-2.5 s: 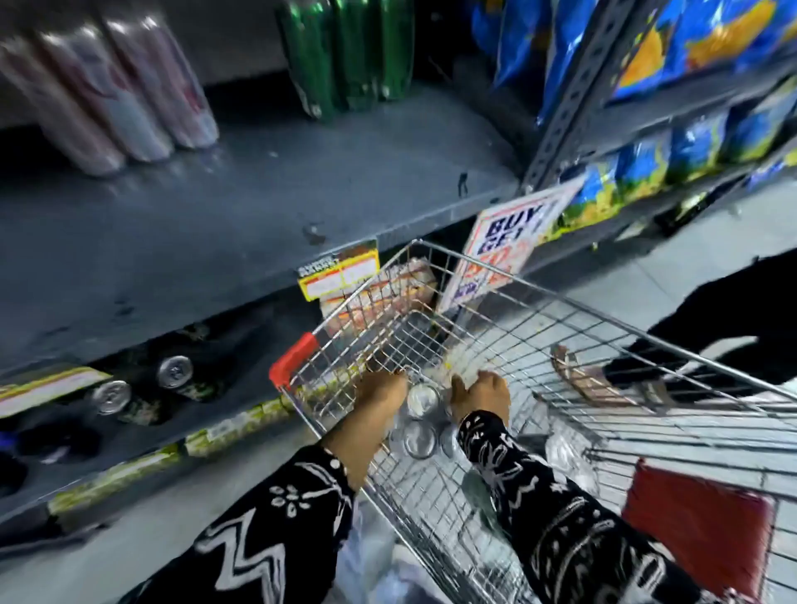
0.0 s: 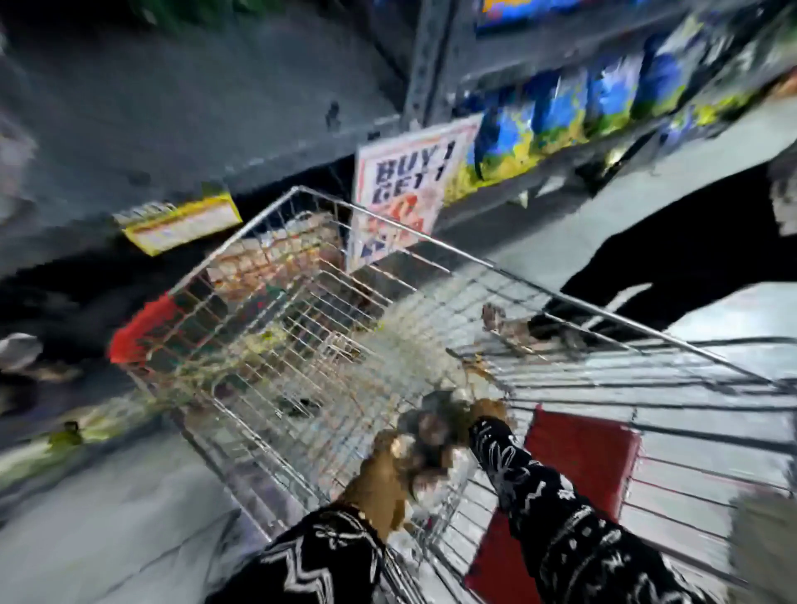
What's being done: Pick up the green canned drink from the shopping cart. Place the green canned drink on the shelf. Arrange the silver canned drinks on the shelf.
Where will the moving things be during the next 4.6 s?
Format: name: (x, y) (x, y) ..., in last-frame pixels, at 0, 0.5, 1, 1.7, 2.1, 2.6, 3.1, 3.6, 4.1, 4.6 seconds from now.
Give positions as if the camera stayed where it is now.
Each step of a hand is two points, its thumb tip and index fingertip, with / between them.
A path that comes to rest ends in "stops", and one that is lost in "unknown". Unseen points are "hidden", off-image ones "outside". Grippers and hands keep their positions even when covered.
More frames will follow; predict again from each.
six-pack of silver cans: (12, 168) (12, 168) (12, 168) (12, 168) (12, 168) (12, 168) (12, 168) outside (6, 130) (14, 141)
six-pack of green cans: hidden (421, 426) (239, 14) outside outside outside outside outside stops

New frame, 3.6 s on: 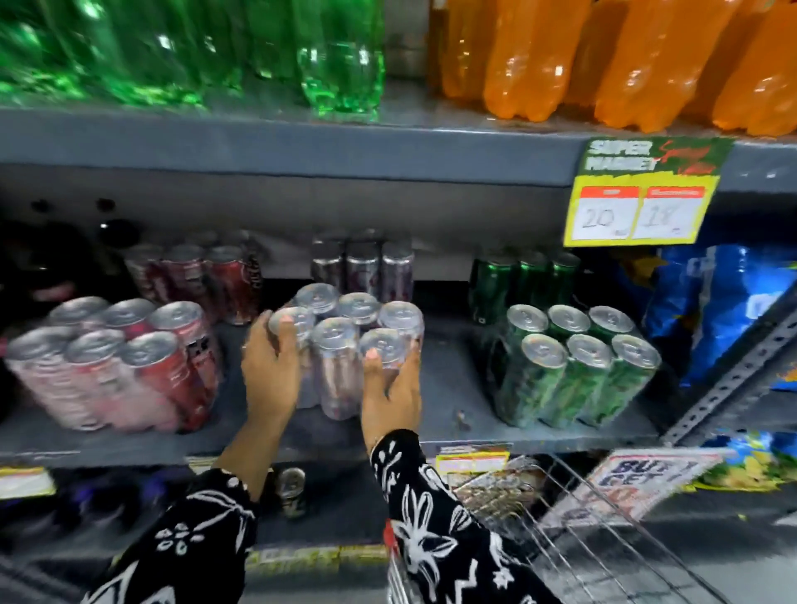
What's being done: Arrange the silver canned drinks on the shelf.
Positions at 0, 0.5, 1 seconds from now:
six-pack of silver cans: (342, 349) (366, 346) (367, 354)
left hand: (287, 323)/(284, 324) (323, 345)/(309, 331) (326, 359)/(310, 339)
right hand: (364, 352)/(408, 332) (396, 337)/(408, 331) (400, 348)/(419, 337)

